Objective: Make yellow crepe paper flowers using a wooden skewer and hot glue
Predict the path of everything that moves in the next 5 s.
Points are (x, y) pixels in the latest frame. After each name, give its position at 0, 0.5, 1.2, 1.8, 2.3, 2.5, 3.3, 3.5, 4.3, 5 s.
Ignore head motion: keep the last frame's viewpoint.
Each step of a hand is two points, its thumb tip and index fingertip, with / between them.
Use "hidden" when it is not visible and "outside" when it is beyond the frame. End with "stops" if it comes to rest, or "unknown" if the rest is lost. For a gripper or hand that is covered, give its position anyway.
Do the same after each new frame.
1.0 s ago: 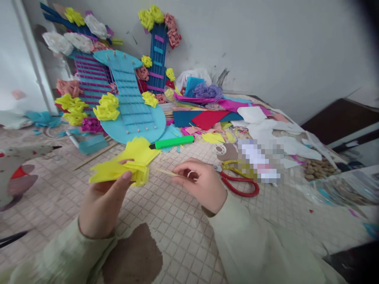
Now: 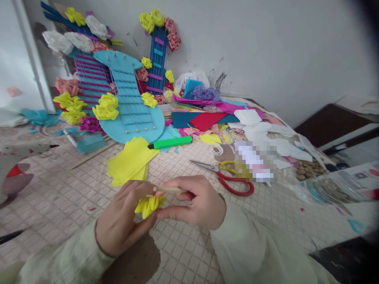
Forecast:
folded yellow crepe paper petal strip: (150, 205) (153, 215) (156, 203) (154, 165) (164, 169) (168, 170) (157, 175) (153, 175) (150, 177) (148, 179)
wooden skewer: (169, 190) (171, 205) (170, 199) (177, 156) (179, 159) (182, 159) (170, 178) (167, 177) (163, 174) (164, 172)
left hand: (154, 209)/(159, 194) (155, 218)/(167, 204) (152, 203)/(155, 191) (154, 170)/(151, 161) (164, 163)/(164, 156) (165, 168)/(169, 153) (162, 178)/(159, 164) (161, 179)/(158, 173) (158, 178)/(156, 173) (157, 180)/(157, 174)
right hand: (155, 215)/(157, 196) (156, 239)/(172, 217) (159, 210)/(165, 198) (163, 167)/(163, 146) (171, 166)/(168, 150) (174, 166)/(171, 151) (169, 177)/(165, 160) (167, 175)/(167, 156) (169, 177)/(159, 169) (174, 177)/(160, 173)

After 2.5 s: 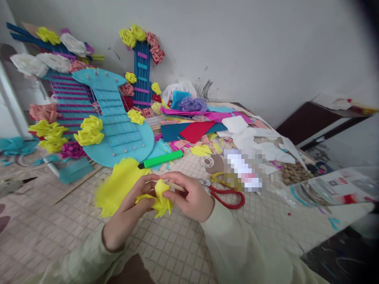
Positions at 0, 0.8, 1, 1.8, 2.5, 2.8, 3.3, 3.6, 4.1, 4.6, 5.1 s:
folded yellow crepe paper petal strip: (158, 199) (147, 205) (144, 205) (140, 210) (139, 211) (139, 211) (140, 214) (142, 216) (147, 211) (145, 210) (145, 208)
wooden skewer: (172, 185) (161, 207) (157, 208) (154, 204) (154, 202) (154, 202) (155, 205) (157, 207) (166, 205) (161, 205) (161, 203)
left hand: (155, 197)/(159, 179) (153, 207)/(149, 192) (152, 208)/(149, 201) (149, 208)/(147, 202) (148, 209)/(149, 201) (147, 210)/(148, 201) (148, 208)/(147, 204) (150, 214)/(154, 208) (153, 214)/(139, 187) (150, 207)/(138, 189) (150, 206)/(139, 189)
right hand: (164, 195)/(160, 179) (160, 206)/(155, 188) (157, 207)/(156, 185) (160, 206)/(150, 199) (165, 206)/(150, 204) (164, 206)/(150, 205) (160, 209)/(151, 208) (155, 211)/(155, 203) (159, 206)/(158, 199) (159, 207)/(156, 190) (159, 206)/(156, 192)

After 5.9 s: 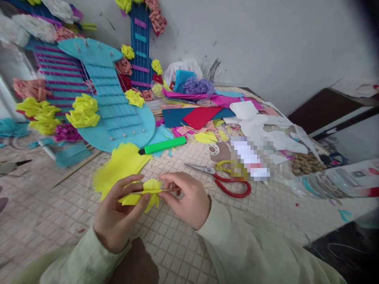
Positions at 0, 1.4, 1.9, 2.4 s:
folded yellow crepe paper petal strip: (146, 193) (145, 196) (147, 204) (146, 206)
wooden skewer: (163, 190) (164, 192) (162, 200) (161, 201)
left hand: (150, 193)/(142, 179) (151, 192)/(143, 179) (155, 199)/(151, 183) (160, 198)/(155, 183)
right hand: (162, 192)/(159, 180) (159, 196)/(156, 189) (159, 194)/(159, 197) (158, 194)/(161, 198)

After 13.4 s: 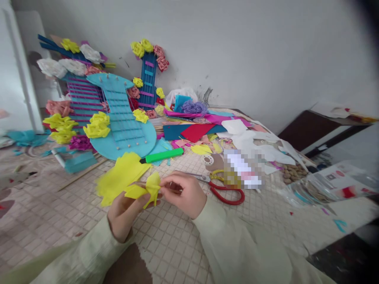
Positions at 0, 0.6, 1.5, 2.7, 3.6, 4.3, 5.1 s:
left hand: (153, 196)/(151, 187) (150, 194)/(148, 186) (139, 189)/(141, 185) (130, 191)/(135, 189) (145, 194)/(145, 187) (139, 188)/(141, 187) (143, 194)/(144, 189)
right hand: (162, 190)/(159, 189) (162, 189)/(159, 188) (160, 189)/(157, 190) (160, 188)/(157, 189) (160, 190)/(163, 198) (160, 191)/(160, 196) (158, 192)/(158, 195)

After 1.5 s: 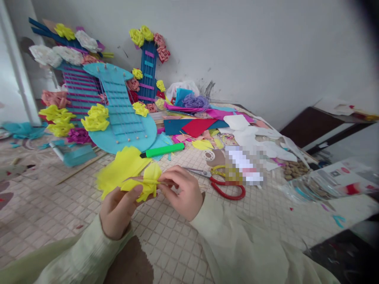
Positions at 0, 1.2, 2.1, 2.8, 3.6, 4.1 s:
left hand: (140, 183)/(142, 180) (130, 185)/(135, 184) (145, 188)/(146, 182) (140, 182)/(142, 182) (144, 188)/(145, 183) (145, 186)/(146, 183)
right hand: (161, 183)/(158, 184) (161, 183)/(158, 183) (161, 185)/(164, 193) (161, 185)/(161, 191) stops

